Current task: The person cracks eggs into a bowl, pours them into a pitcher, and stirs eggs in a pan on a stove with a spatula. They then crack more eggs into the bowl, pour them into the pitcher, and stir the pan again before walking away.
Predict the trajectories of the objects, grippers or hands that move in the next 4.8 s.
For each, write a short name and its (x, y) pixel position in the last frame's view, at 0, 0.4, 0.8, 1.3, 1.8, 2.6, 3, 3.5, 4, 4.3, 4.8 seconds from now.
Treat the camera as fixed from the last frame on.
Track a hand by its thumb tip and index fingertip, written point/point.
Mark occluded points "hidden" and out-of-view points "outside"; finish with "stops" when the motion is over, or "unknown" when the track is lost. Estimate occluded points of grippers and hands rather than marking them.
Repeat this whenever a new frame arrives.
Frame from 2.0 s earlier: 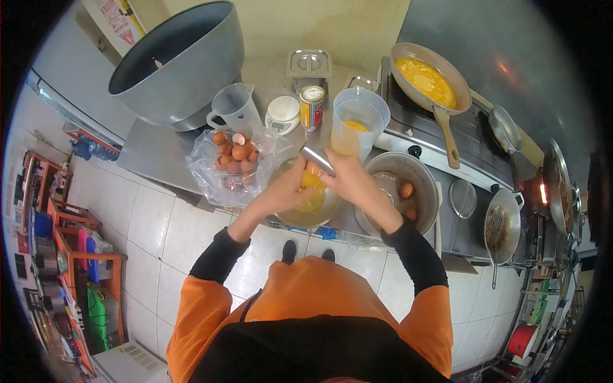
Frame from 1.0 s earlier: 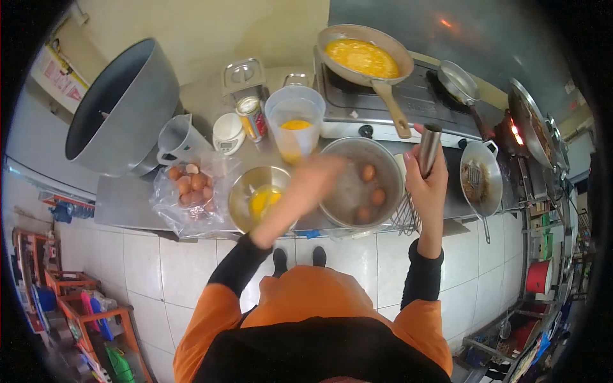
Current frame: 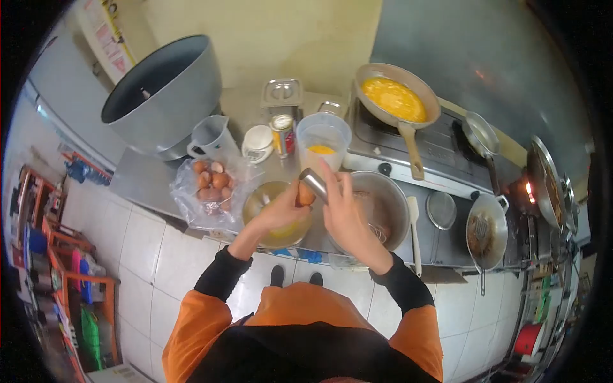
steel wire whisk: (343, 208) (311, 208) (298, 205) (295, 202) (372, 214) (425, 248) (340, 218) (312, 214) (303, 205) (298, 202) (361, 204)
brown egg: (306, 194) (274, 192) (273, 199) (264, 200) (213, 175) hidden hidden hidden hidden hidden hidden
brown egg: (381, 231) (381, 231) (381, 231) (381, 231) (380, 225) (379, 215) (304, 201) (279, 199) (272, 198) (268, 198) (213, 174)
left hand: (306, 209)/(305, 188) (278, 198)/(284, 187) (275, 199)/(275, 186) (270, 208)/(268, 183) (228, 185)/(220, 170) (381, 223)/(381, 210) (309, 215)/(310, 193) (282, 204)/(283, 196) (275, 215)/(276, 196) (273, 207)/(270, 180) (230, 182)/(223, 166)
right hand: (329, 203)/(322, 167) (282, 199)/(287, 189) (277, 202)/(278, 184) (276, 203)/(272, 180) (358, 203)/(371, 181) (411, 236)/(429, 209) (328, 210)/(326, 173) (285, 207)/(292, 194) (284, 206)/(280, 184) (276, 202)/(273, 180) (344, 196)/(355, 171)

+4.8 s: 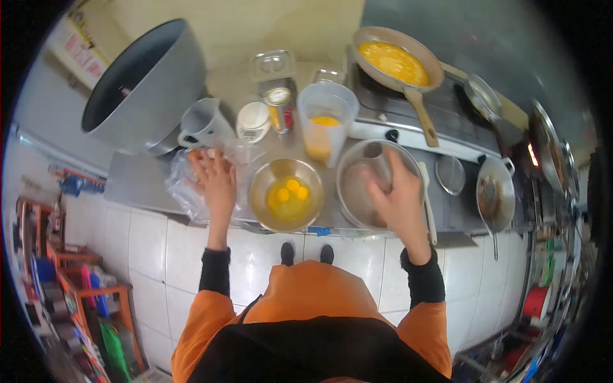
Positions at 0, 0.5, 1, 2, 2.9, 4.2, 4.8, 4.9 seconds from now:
steel wire whisk: (388, 182) (434, 223) (389, 195) (325, 188) (372, 179) (414, 224) (420, 232) (422, 233)
steel mixing bowl: (285, 195) (285, 195) (285, 195) (285, 195) (285, 195) (277, 175) (293, 70) (298, 68)
brown egg: hidden hidden (363, 180) (283, 180) (201, 162) hidden hidden hidden
left hand: (230, 169)/(221, 153) (389, 214)/(388, 210) (358, 193)/(360, 173) (291, 198)/(286, 169) (211, 164)/(202, 152) (265, 212)/(275, 206) (283, 98)/(267, 79) (288, 96)/(269, 74)
right hand: (368, 174)/(379, 146) (435, 205)/(447, 189) (388, 191)/(399, 149) (297, 184)/(298, 165) (344, 172)/(352, 147) (407, 204)/(414, 183) (426, 216)/(432, 199) (428, 218)/(435, 199)

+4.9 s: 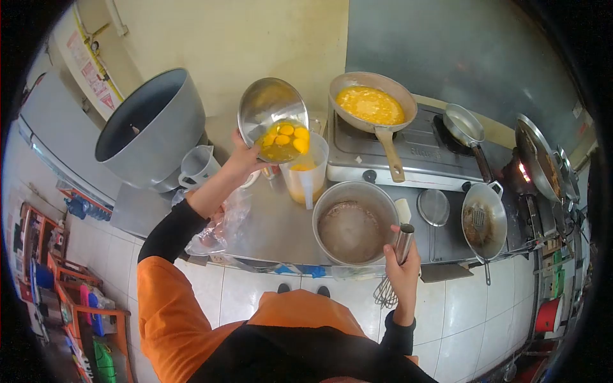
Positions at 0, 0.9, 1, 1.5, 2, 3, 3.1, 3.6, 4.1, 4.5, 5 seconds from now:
steel wire whisk: (396, 265) (421, 247) (418, 239) (407, 210) hidden hidden hidden (395, 226) stops
steel mixing bowl: (273, 121) (262, 134) (249, 157) (274, 236) (275, 230) stops
clear plastic bag of eggshells: (214, 222) (214, 222) (214, 222) (214, 222) (214, 222) (161, 235) (164, 257) (289, 354) (360, 359) (371, 354) (373, 339)
left hand: (261, 146)/(248, 128) (257, 165)/(252, 154) (248, 188)/(251, 179) (276, 258)/(278, 253) (174, 242)/(156, 239) (114, 247)/(122, 242) (116, 265)/(122, 261) (237, 314)/(251, 318) (332, 271)/(327, 269) (339, 249)/(336, 250) (328, 257)/(324, 255)
right hand: (388, 247)/(394, 229) (426, 236)/(431, 226) (422, 221)/(425, 213) (403, 206)/(415, 193) (433, 212)/(440, 203) (188, 213)/(185, 200) (194, 249)/(191, 241) (321, 371)/(314, 364) outside/(376, 376) (389, 381)/(383, 373) (400, 367)/(390, 360)

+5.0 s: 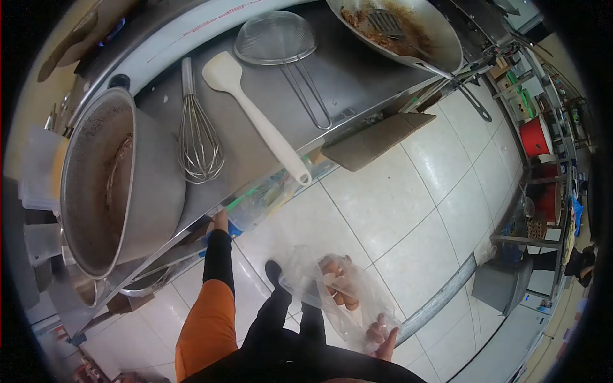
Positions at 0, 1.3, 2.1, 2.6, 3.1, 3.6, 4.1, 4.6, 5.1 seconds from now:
white spatula: (255, 115) (255, 115) (255, 115) (255, 115) (245, 27) hidden outside (91, 16) outside
beige frying pan: (86, 34) (86, 34) (86, 34) (86, 34) (86, 34) (96, 13) (94, 16) (97, 13) (97, 13)
left hand: (228, 207)/(223, 207) (208, 320)/(208, 313) (120, 317)/(134, 309) (70, 320)/(71, 319) unknown
right hand: (398, 327)/(379, 316) (297, 253)/(288, 250) (106, 51)/(106, 45) (249, 110)/(237, 81) (289, 70)/(284, 44) unknown

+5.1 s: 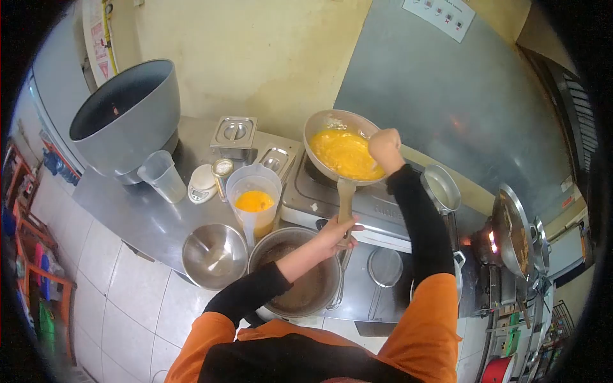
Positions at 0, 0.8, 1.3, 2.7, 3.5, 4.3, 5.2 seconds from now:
white spatula: (374, 165) (347, 137) (383, 171) hidden hidden (358, 170) (350, 199)
beige frying pan: (348, 146) (348, 147) (347, 148) (360, 148) (366, 157) (350, 148) (354, 152)
left hand: (357, 216)/(353, 219) (354, 212)/(350, 217) (354, 211)/(351, 216) (350, 211)/(349, 216) (341, 211)/(348, 217) (350, 212)/(349, 219) (337, 206)/(353, 214)
right hand: (378, 147)/(379, 150) (359, 141)/(362, 141) (399, 169)/(401, 171) (356, 150)/(362, 150) (331, 153)/(332, 152) (365, 164)/(369, 170) (348, 224)/(357, 200)

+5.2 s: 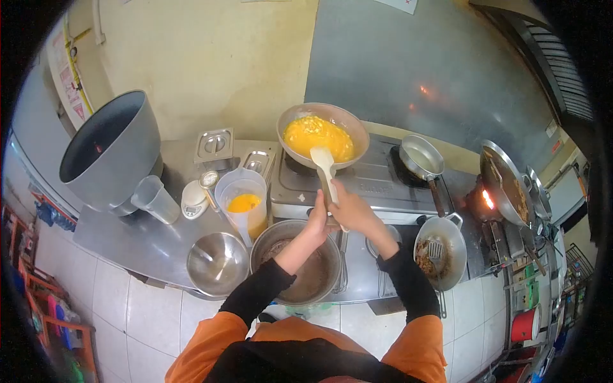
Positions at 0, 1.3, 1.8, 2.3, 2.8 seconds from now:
beige frying pan: (323, 136) (140, 210) hidden hidden hidden
left hand: (319, 190)/(337, 195) (127, 376)/(126, 371) (87, 361)/(87, 361) (132, 375)/(139, 378) (66, 327)/(69, 330)
right hand: (333, 204)/(337, 181) (127, 321)/(124, 318) (157, 305)/(158, 304) (74, 277)/(76, 278) (81, 268)/(83, 268)

